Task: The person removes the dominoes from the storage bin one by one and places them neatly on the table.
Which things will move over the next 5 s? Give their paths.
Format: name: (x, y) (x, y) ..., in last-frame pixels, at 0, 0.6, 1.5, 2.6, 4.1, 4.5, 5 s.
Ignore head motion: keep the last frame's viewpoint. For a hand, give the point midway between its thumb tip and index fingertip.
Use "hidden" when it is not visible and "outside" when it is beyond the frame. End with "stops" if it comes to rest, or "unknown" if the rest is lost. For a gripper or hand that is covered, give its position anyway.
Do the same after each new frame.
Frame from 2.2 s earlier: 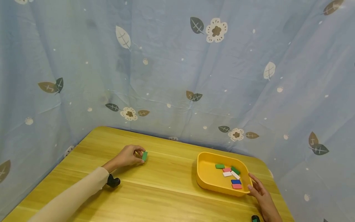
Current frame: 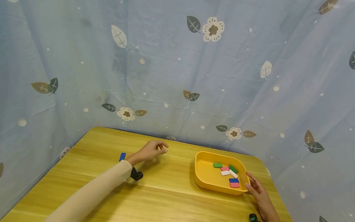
left hand: (166, 149) (187, 154) (213, 161) (219, 169) (216, 171) (219, 169) (218, 172)

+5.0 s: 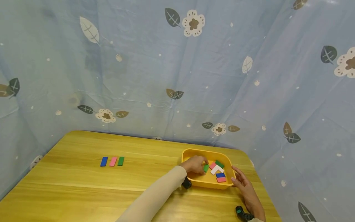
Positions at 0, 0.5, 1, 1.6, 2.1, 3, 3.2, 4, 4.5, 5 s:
light green domino: (206, 168) (206, 169) (208, 167) (206, 167) (197, 163) (168, 158) (162, 158) (138, 159) (130, 161) (127, 163)
left hand: (205, 169) (205, 170) (207, 168) (204, 168) (196, 164) (167, 160) (161, 159) (136, 160) (128, 162) (126, 164)

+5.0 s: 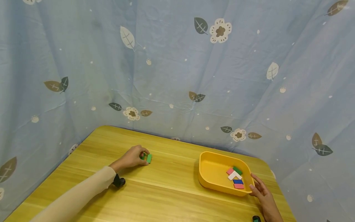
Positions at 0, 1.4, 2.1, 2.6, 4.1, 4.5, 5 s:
left hand: (147, 159) (181, 152) (210, 161) (228, 172) (235, 184) (234, 183) (239, 186)

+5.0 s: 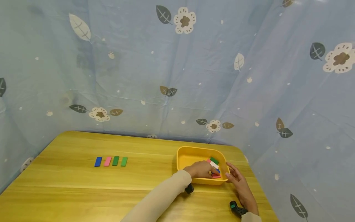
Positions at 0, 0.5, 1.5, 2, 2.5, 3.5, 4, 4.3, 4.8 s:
pink domino: (216, 176) (215, 176) (211, 173) (209, 173) (209, 170) (201, 161) (193, 161) (185, 159) (171, 154)
left hand: (216, 177) (214, 178) (211, 174) (207, 175) (208, 171) (199, 163) (192, 162) (183, 160) (169, 156)

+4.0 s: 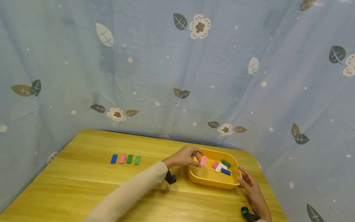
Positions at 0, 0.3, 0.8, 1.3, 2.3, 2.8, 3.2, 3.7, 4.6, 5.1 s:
pink domino: (203, 161) (195, 159) (182, 153) (168, 155) (149, 157) (145, 158) stops
left hand: (202, 162) (194, 160) (180, 155) (165, 156) (147, 158) (144, 158) (143, 159) (146, 154) (179, 146) (196, 149)

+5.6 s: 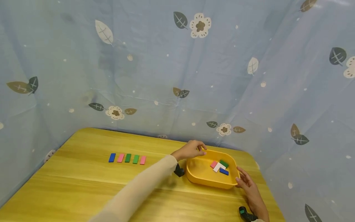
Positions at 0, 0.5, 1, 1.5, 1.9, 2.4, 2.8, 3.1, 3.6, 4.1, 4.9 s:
pink domino: (214, 164) (214, 164) (214, 164) (214, 164) (213, 165) (214, 165) (213, 165) (213, 166) (212, 167) (216, 162) (211, 154)
left hand: (205, 153) (210, 155) (215, 153) (214, 158) (215, 161) (213, 165) (212, 166) (211, 167) (211, 167) (214, 164) (210, 155)

